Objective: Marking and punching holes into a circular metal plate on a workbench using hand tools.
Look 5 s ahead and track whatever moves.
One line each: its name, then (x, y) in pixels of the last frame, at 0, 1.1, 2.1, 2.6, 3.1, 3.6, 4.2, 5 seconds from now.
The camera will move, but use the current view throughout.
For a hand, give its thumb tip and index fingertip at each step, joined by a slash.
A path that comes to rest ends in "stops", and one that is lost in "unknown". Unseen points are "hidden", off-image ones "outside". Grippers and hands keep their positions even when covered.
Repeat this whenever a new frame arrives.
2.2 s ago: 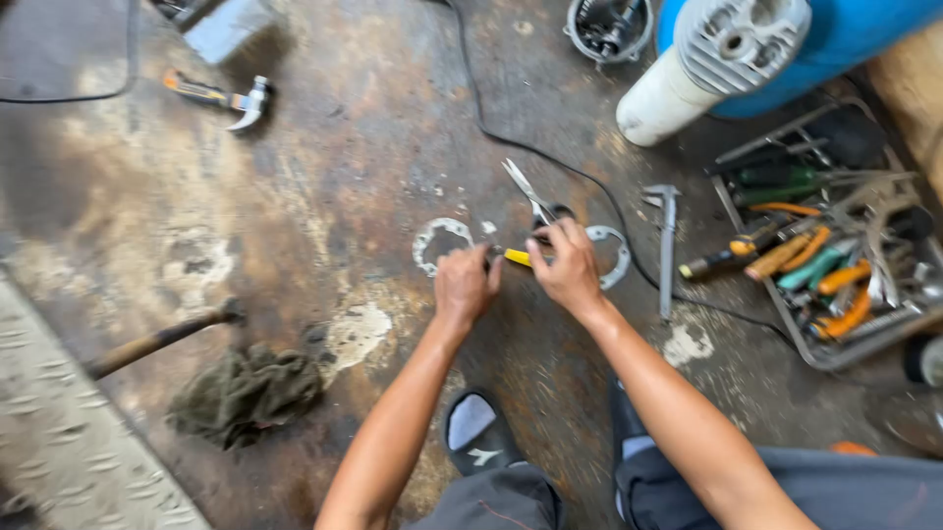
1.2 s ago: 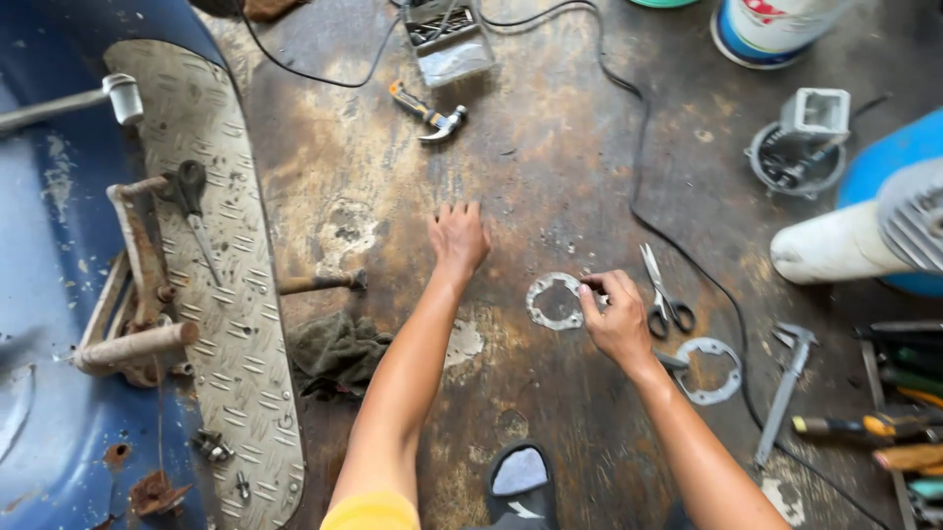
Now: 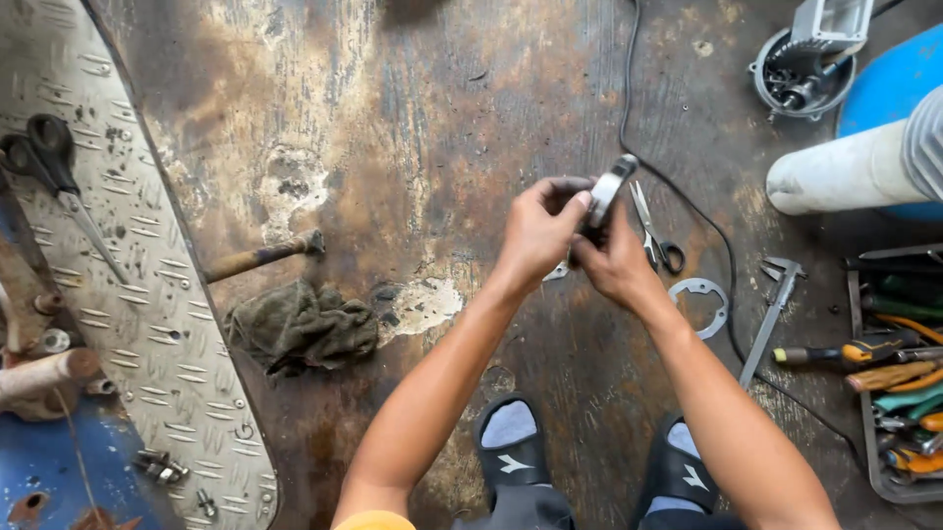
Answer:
small claw hammer with yellow and black handle: (606, 200) (592, 237) (613, 181) stops
yellow utility knife: hidden (640, 271) (605, 245) (571, 238) (569, 227) stops
ring-shaped metal plate with holes: (557, 268) (534, 218) stops
left hand: (586, 200)/(588, 186) (542, 246)/(546, 207) stops
right hand: (551, 246)/(582, 210) (582, 259)/(592, 234) (602, 252)/(607, 231) (560, 240)/(578, 239) (562, 230)/(580, 231) stops

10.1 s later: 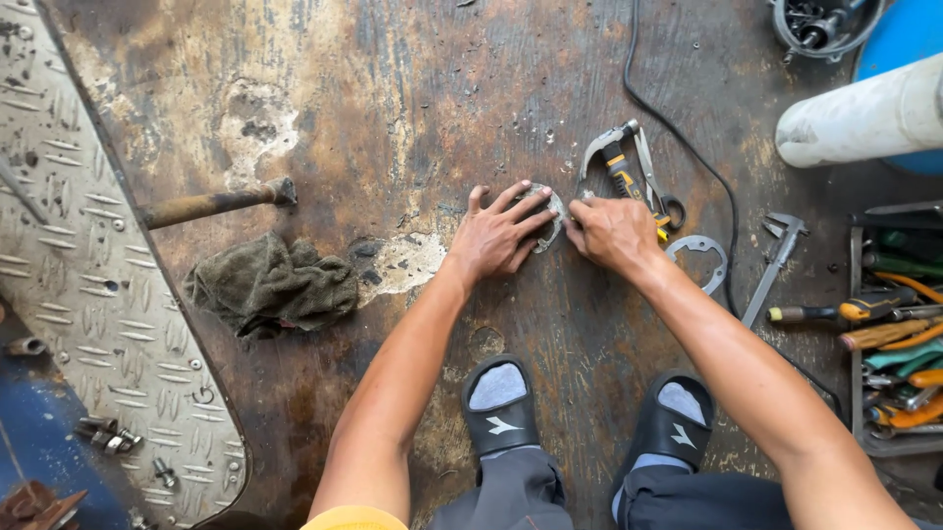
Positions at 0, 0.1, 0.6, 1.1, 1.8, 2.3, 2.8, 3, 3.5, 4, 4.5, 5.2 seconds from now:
yellow utility knife: (582, 222) (580, 223) (578, 228) (580, 226) (584, 221) (579, 225) (582, 222) (580, 224) (579, 225) (604, 221) (595, 237) (574, 245)
right hand: (569, 225)/(585, 224) (571, 223)/(586, 222) (566, 232)/(584, 231) (565, 229)/(581, 229) (572, 218)/(587, 218) (567, 225)/(582, 226) (569, 220)/(587, 222) (569, 222)/(587, 225) (568, 225)/(584, 227) (588, 217)/(602, 209) (581, 235)/(593, 222) (562, 242)/(578, 238)

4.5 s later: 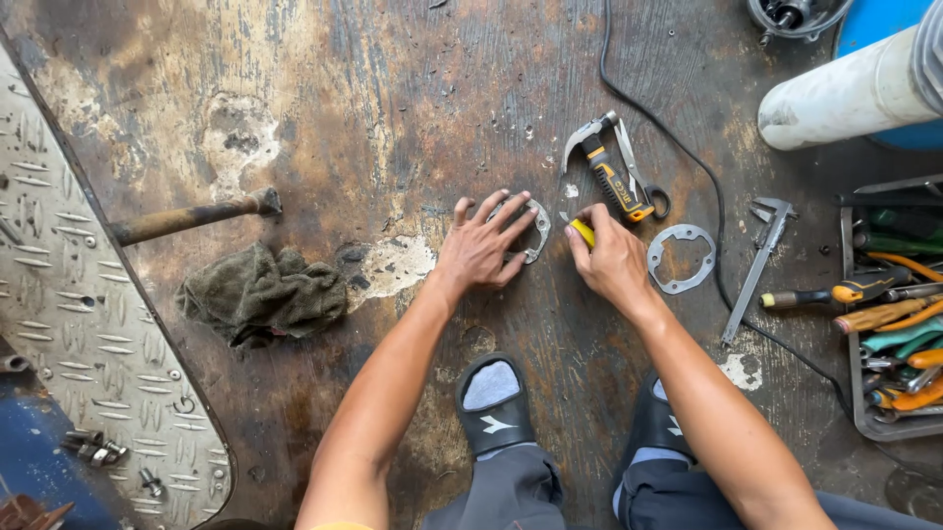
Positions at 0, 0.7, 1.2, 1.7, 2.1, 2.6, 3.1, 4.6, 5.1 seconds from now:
yellow utility knife: (585, 234) (561, 236) (561, 239) (560, 238) (559, 234) (561, 238) (562, 238) (561, 232) (562, 245)
right hand: (571, 233)/(583, 219) (553, 240)/(570, 236) (554, 242)/(568, 240) (554, 239)/(572, 241) (552, 237)/(571, 237) (555, 241)/(573, 242) (555, 238)/(571, 238) (555, 236)/(571, 230) (552, 245)/(569, 243)

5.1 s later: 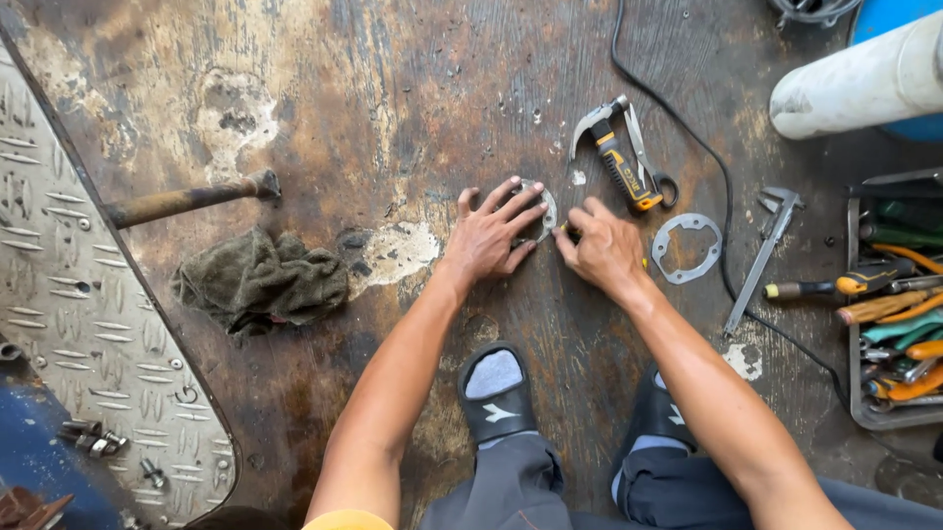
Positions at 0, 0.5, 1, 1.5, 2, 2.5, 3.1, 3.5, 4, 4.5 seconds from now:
small claw hammer with yellow and black handle: (611, 153) (611, 153) (611, 153) (611, 153) (611, 153) (615, 157) (583, 208) (587, 209) (620, 156) (619, 162)
yellow utility knife: (578, 234) (581, 228) (577, 236) (576, 232) (583, 248) (603, 252) (603, 252) (603, 252) (603, 252) (616, 239)
ring-shaped metal plate with holes: (526, 212) (525, 210) (525, 211) (524, 212) (520, 212) (523, 200) (516, 187) stops
left hand: (531, 243)/(543, 207) (530, 243)/(543, 207) (530, 242)/(542, 207) (529, 242)/(543, 207) (525, 237)/(538, 201) (524, 221)/(522, 174) (523, 212)/(514, 164) (523, 211)/(515, 165) (516, 210)/(519, 166) (527, 222)/(541, 203)
right hand: (559, 233)/(577, 232) (565, 227)/(581, 225) (561, 235)/(576, 233) (561, 232)/(576, 229) (566, 251)/(580, 240) (610, 190)/(639, 146) (597, 231)/(592, 199) (600, 230)/(594, 198) (624, 185)/(625, 153) (588, 247)/(587, 229)

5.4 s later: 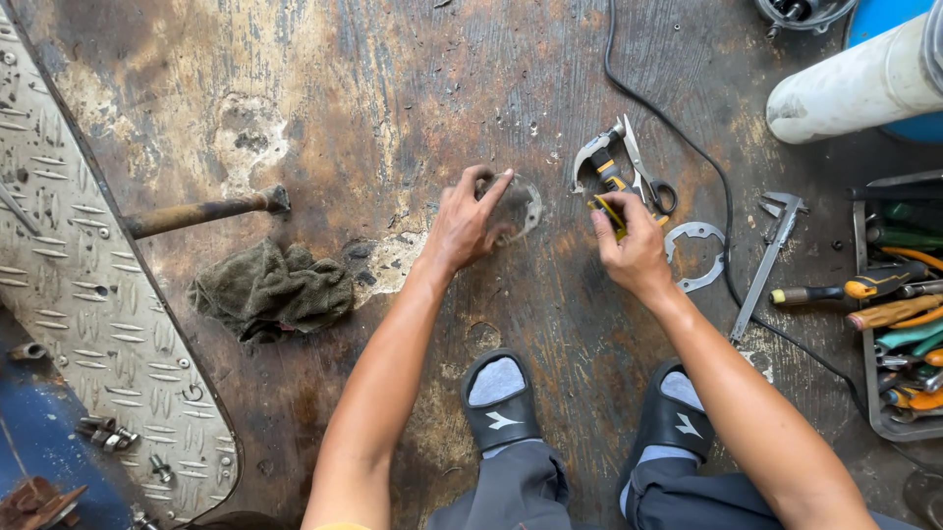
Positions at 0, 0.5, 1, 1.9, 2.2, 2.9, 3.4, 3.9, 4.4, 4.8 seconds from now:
yellow utility knife: (611, 215) (630, 213) (624, 226) (588, 227) (580, 230) stops
ring-shaped metal plate with holes: (510, 208) (546, 244) (536, 231) stops
left hand: (508, 220)/(510, 168) (535, 212)/(530, 192) (543, 255)/(554, 220) (534, 251)/(554, 231) stops
right hand: (595, 214)/(600, 201) (616, 214)/(623, 196) (610, 232)/(614, 210) (583, 237)/(601, 230) (577, 242)/(597, 241) stops

